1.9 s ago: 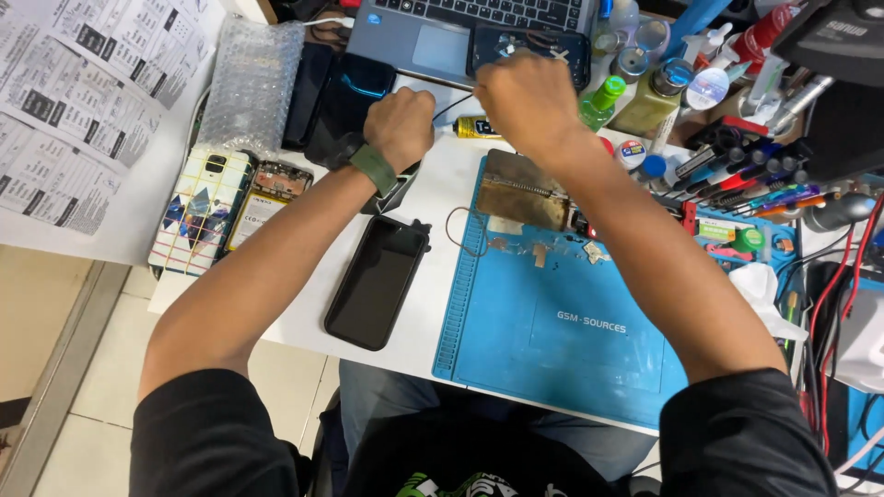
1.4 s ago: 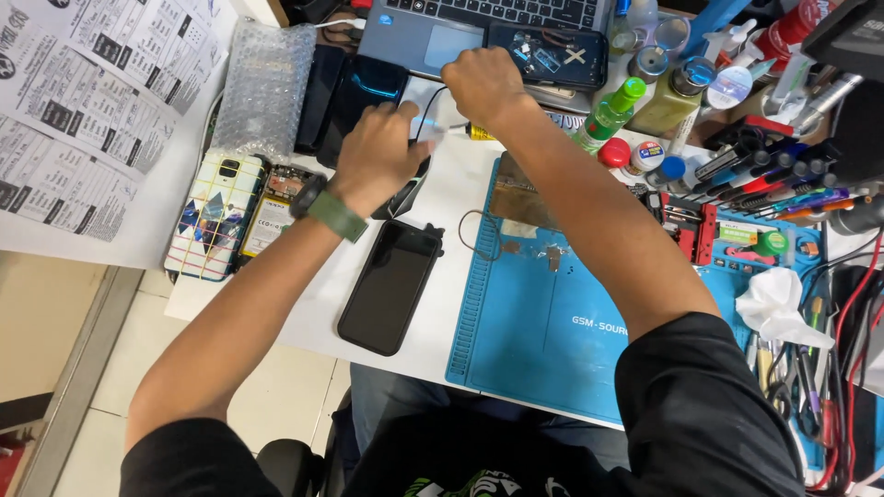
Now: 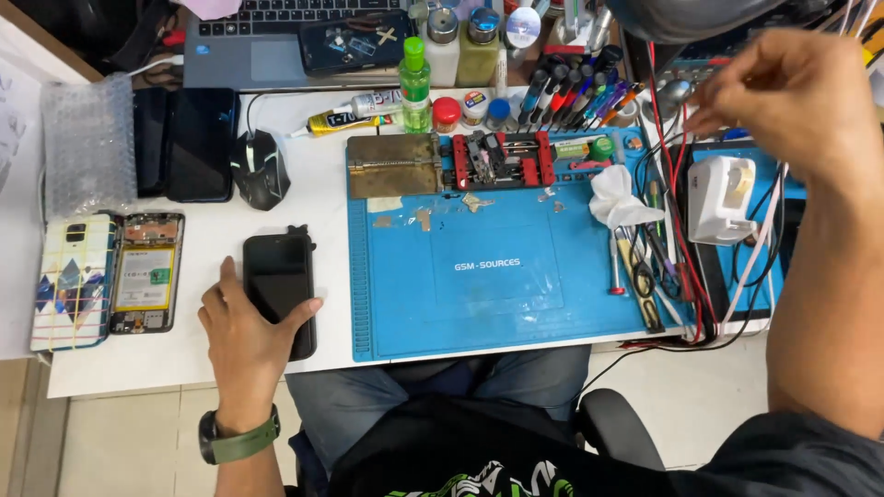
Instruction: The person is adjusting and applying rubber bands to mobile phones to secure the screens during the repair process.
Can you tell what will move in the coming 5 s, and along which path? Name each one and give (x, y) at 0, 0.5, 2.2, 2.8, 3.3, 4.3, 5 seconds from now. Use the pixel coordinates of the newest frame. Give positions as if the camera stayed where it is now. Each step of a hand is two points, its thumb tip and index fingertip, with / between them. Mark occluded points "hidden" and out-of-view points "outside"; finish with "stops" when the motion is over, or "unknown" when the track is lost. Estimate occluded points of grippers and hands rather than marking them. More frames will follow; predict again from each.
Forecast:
white patterned phone wrapped in rubber bands: (75, 282) (75, 282) (124, 290) (144, 276) (199, 290) (169, 288) (179, 274)
black phone in a black case: (280, 294) (302, 275) (259, 291) stops
left hand: (321, 304)/(228, 263) (330, 283)/(258, 259) (168, 322)/(73, 328) (191, 302)/(98, 308) (237, 309)/(158, 328) (232, 335)/(99, 323) (216, 333)/(139, 332)
right hand: (695, 98)/(701, 95) outside (651, 240)/(645, 230) (599, 269)/(595, 258) (563, 282)/(565, 268) (237, 293)/(212, 275) (201, 235)/(183, 213)

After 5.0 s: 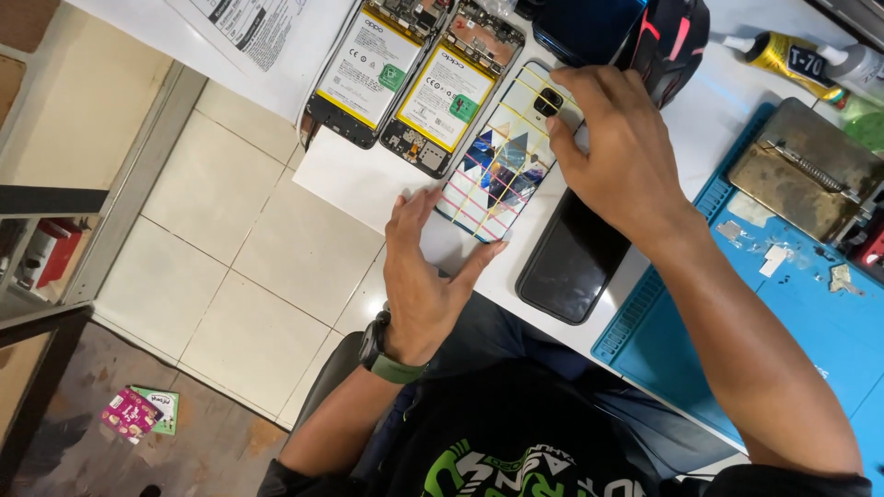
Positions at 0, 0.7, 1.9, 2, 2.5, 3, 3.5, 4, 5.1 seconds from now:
white patterned phone wrapped in rubber bands: (510, 155) (541, 171) (581, 462) (589, 458) (617, 472) (589, 445) outside outside outside
left hand: (499, 246)/(431, 193) (496, 301)/(410, 216) outside/(674, 376) outside/(688, 389) outside/(729, 434) (671, 494)/(662, 349) outside outside outside
right hand: (555, 117)/(556, 75) (576, 112)/(577, 81) outside outside outside outside outside outside outside

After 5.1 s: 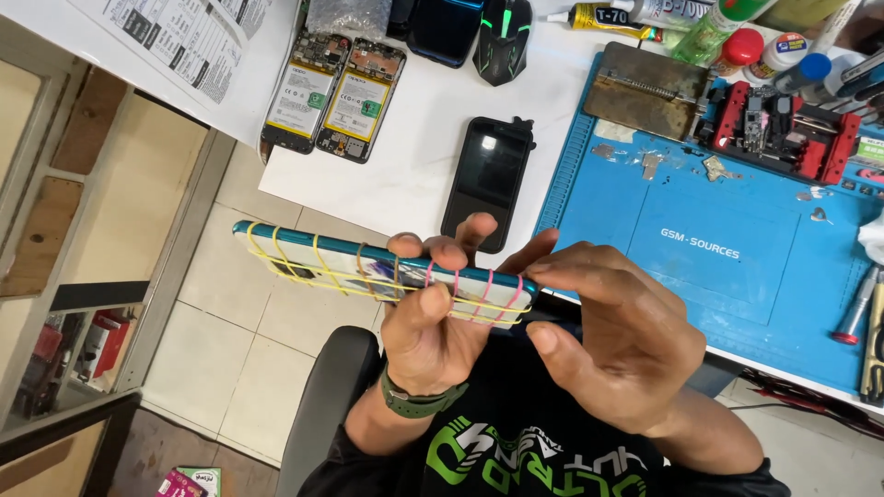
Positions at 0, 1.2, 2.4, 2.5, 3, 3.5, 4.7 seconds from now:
white patterned phone wrapped in rubber bands: (385, 273) (444, 275) (452, 275) (448, 277) (429, 298) (344, 469) (354, 469)
left hand: (442, 291)/(410, 251) (404, 240)/(512, 209) (423, 262)/(517, 208) (419, 264)/(513, 206) (409, 301)/(497, 214) (413, 494)/(293, 397) (429, 453)/(321, 411)
right hand: (536, 325)/(545, 274) (540, 373)/(567, 346) (599, 412)/(621, 417) (603, 410)/(659, 436) (569, 387)/(610, 407) (557, 393)/(546, 364) (540, 370)/(529, 347)

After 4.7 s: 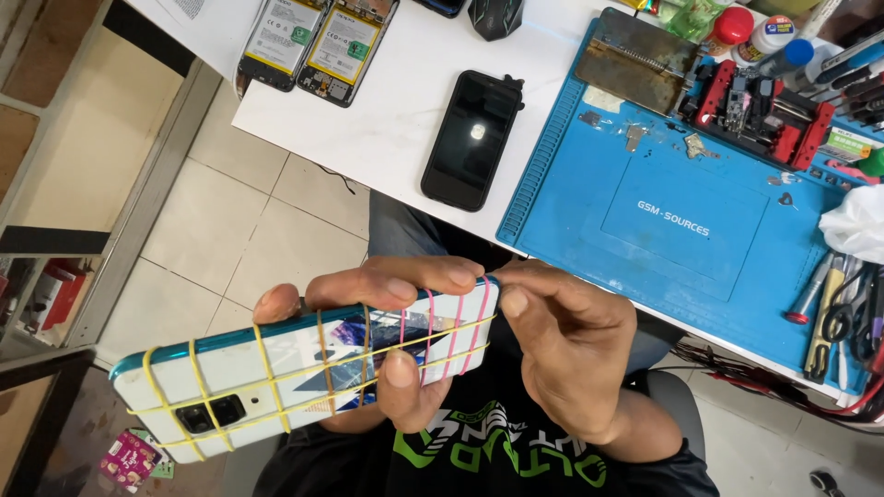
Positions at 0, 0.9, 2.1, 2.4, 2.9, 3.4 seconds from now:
white patterned phone wrapped in rubber bands: (311, 370) (310, 365) (375, 86) (403, 73) stops
left hand: (391, 358)/(279, 298) (391, 352)/(280, 292) (381, 67)/(389, 71) (413, 62)/(400, 56) (403, 141)/(354, 79) (404, 138)/(343, 76)
right hand: (510, 297)/(501, 276) (509, 271)/(498, 281) (572, 238)/(568, 242) (586, 242)/(584, 249) (607, 256)/(599, 259) (608, 260)/(598, 266)

